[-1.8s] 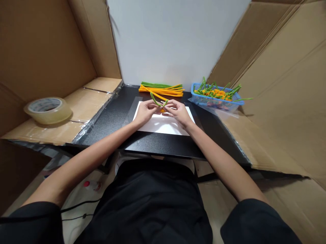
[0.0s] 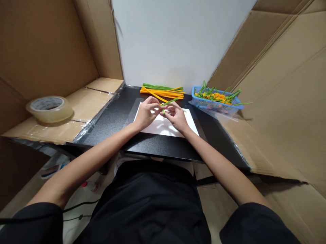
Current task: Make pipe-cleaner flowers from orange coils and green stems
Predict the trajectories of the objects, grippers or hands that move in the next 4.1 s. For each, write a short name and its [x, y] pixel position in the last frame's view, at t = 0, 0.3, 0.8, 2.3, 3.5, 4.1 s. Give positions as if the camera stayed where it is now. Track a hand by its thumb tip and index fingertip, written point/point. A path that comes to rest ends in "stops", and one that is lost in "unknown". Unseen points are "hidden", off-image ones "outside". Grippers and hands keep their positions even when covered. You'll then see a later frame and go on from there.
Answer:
left hand: [164, 110]/[164, 110] [166, 107]/[164, 105] [165, 110]/[159, 100] [162, 103]/[155, 103] [161, 108]/[161, 108] [162, 109]/[163, 106]
right hand: [160, 113]/[165, 109] [164, 107]/[165, 107] [163, 108]/[163, 108] [162, 109]/[163, 113] [163, 108]/[164, 108] [164, 107]/[164, 108]

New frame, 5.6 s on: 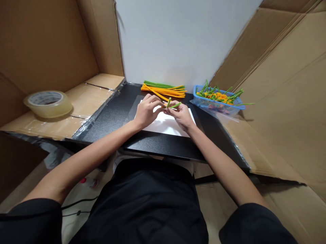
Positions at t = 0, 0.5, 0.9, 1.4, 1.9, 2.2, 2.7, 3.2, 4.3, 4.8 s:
left hand: [166, 109]/[166, 108] [165, 106]/[164, 108] [162, 111]/[159, 113] [163, 106]/[161, 104] [165, 107]/[163, 104] [166, 106]/[163, 104] [167, 106]/[164, 103] [167, 107]/[163, 105] stops
right hand: [166, 109]/[167, 107] [165, 105]/[166, 106] [166, 111]/[162, 111] [167, 105]/[166, 104] [169, 103]/[172, 100] [167, 105]/[163, 102] [167, 106]/[165, 104] [165, 107]/[166, 106] [164, 108]/[166, 111] [165, 107]/[168, 106]

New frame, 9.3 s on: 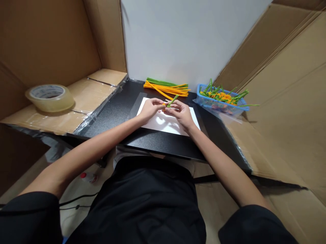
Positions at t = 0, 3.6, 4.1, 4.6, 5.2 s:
thin wooden stick: hidden [190, 105] [195, 105] [199, 107] [199, 107]
pair of orange pipe cleaners: hidden [169, 98] [169, 98] [169, 102] [169, 108]
right hand: [165, 110]/[166, 104] [195, 107]/[189, 108] [196, 108]/[191, 107] unknown

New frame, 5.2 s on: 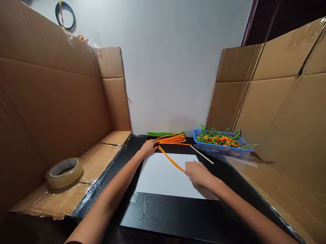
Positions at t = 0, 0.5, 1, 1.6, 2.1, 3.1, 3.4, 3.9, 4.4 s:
pair of orange pipe cleaners: [172, 161] [164, 168] stops
bundle of orange pipe cleaners: [170, 140] [168, 141] [166, 147] [163, 145] [164, 146] [163, 147] [167, 146] [164, 142] [168, 143]
left hand: [156, 146]/[159, 143] [151, 143]/[152, 142] [149, 145]/[153, 145] [148, 144]/[149, 141] [143, 146]/[148, 141] [136, 142]/[136, 141] [132, 140]/[131, 139] [135, 146]/[136, 144] [154, 143]/[154, 140]
right hand: [186, 170]/[187, 172] [185, 169]/[184, 168] [170, 147]/[165, 142] [167, 146]/[166, 144] [166, 149]/[165, 146] [166, 148]/[163, 148] [169, 148]/[169, 146] [162, 142]/[162, 136] [159, 143]/[157, 142]

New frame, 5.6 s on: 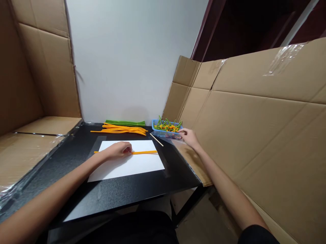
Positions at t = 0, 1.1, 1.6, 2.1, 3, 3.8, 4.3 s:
pair of orange pipe cleaners: [129, 153] [129, 141] [130, 144] [130, 144] [136, 143] [136, 138] [128, 134]
left hand: [130, 153]/[130, 153] [114, 137]/[112, 141] [102, 133]/[104, 137] unknown
right hand: [178, 134]/[176, 134] [145, 143]/[143, 146] [146, 136]/[143, 140] [149, 137]/[146, 143] [123, 134]/[120, 139] [129, 127]/[122, 129] [128, 128]/[126, 129]

